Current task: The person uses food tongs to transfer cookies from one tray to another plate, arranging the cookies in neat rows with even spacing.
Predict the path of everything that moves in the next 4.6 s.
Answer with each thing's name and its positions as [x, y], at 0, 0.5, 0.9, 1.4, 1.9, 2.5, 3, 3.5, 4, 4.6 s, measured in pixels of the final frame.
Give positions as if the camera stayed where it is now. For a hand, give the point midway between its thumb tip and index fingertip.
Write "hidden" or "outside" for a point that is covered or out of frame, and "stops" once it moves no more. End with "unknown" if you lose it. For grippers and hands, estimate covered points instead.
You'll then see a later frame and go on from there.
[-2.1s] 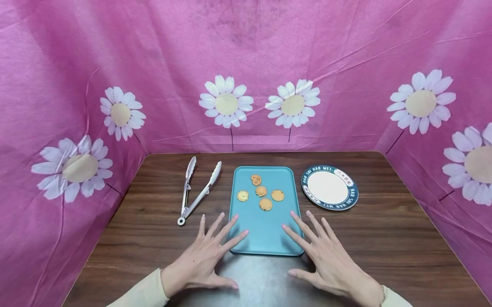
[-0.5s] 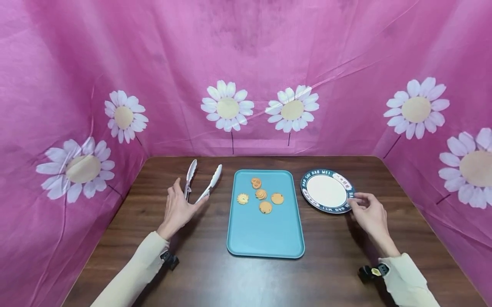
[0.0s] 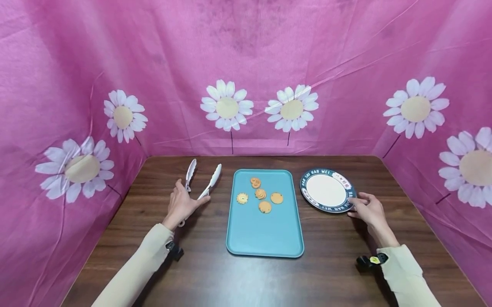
metal food tongs: [197, 189] [197, 189] [198, 190] [199, 190] [205, 189] [216, 189] [222, 193] [220, 199] stops
left hand: [197, 189] [199, 191] [199, 192] [200, 192] [207, 191] [218, 190] [226, 195] [224, 201] [221, 205] [222, 206]

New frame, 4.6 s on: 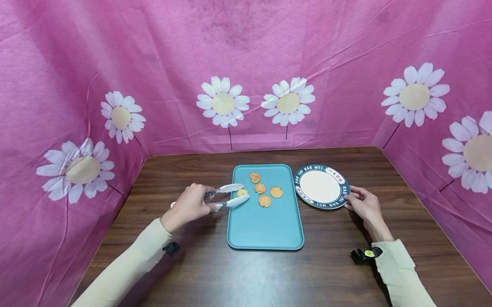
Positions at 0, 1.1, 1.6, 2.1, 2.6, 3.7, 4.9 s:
metal food tongs: [215, 198] [217, 193] [228, 186] [250, 183] [265, 178] [295, 177] [307, 176]
pale yellow flower cookie: [242, 193] [246, 187] [256, 180] [277, 177] [290, 174] [318, 175] [331, 176]
left hand: [221, 202] [224, 198] [234, 189] [256, 184] [270, 178] [300, 177] [313, 176]

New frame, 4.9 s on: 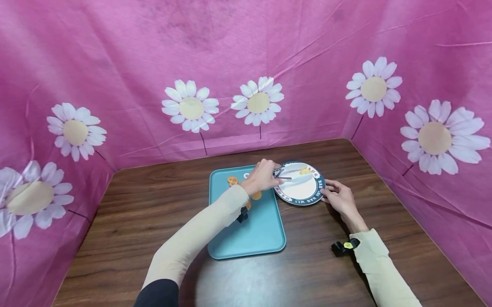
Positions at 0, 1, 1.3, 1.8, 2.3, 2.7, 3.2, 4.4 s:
metal food tongs: [283, 174] [280, 173] [274, 171] [261, 172] [245, 180] [236, 187] [232, 195] [230, 199]
left hand: [288, 174] [284, 173] [278, 171] [263, 172] [248, 182] [240, 188] [235, 196] [235, 201]

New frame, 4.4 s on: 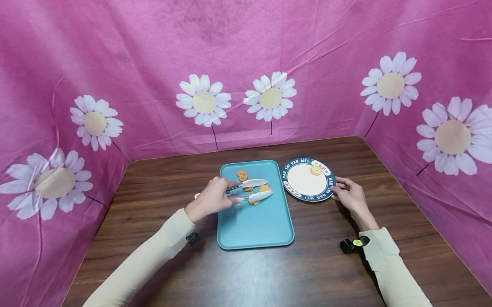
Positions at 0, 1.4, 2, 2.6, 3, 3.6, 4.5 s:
metal food tongs: [241, 193] [250, 181] [266, 176] [275, 176] [278, 175] [282, 174] [283, 174]
round golden cookie: [265, 188] [277, 175] [290, 173] [297, 174] [299, 173] [302, 173] [303, 172]
left hand: [245, 195] [256, 181] [271, 178] [279, 178] [281, 181] [285, 177] [287, 175]

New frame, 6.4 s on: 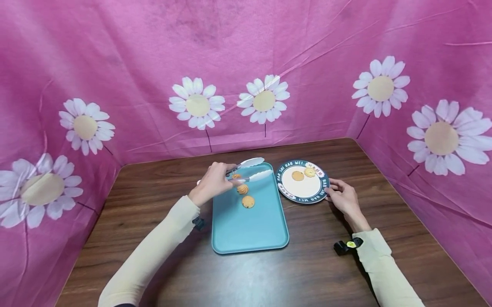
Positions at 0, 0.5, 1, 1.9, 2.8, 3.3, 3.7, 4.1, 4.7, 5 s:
metal food tongs: [241, 174] [232, 180] [224, 189] [217, 196] [216, 197] [217, 197] [220, 194] [223, 193] [236, 187] [246, 184]
golden swirl cookie: [242, 189] [242, 189] [242, 189] [241, 188] [242, 188] [243, 187] [245, 185] [250, 183] [263, 178] [272, 176]
left hand: [244, 175] [237, 182] [228, 191] [221, 198] [220, 200] [221, 198] [224, 196] [227, 194] [241, 187] [251, 185]

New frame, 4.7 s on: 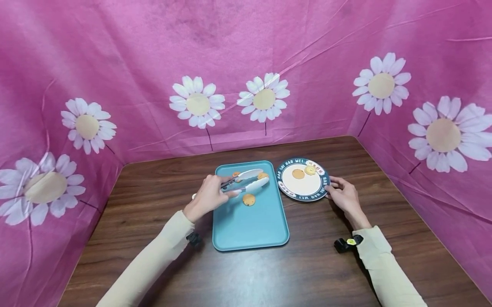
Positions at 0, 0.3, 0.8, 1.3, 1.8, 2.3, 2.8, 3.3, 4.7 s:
metal food tongs: [236, 185] [246, 182] [256, 179] [261, 179] [263, 178] [263, 178] [261, 178] [251, 174] [219, 185]
golden swirl cookie: [263, 177] [272, 174] [279, 174] [285, 175] stops
left hand: [241, 186] [251, 183] [260, 182] [267, 180] [269, 180] [268, 180] [266, 180] [254, 176] [225, 190]

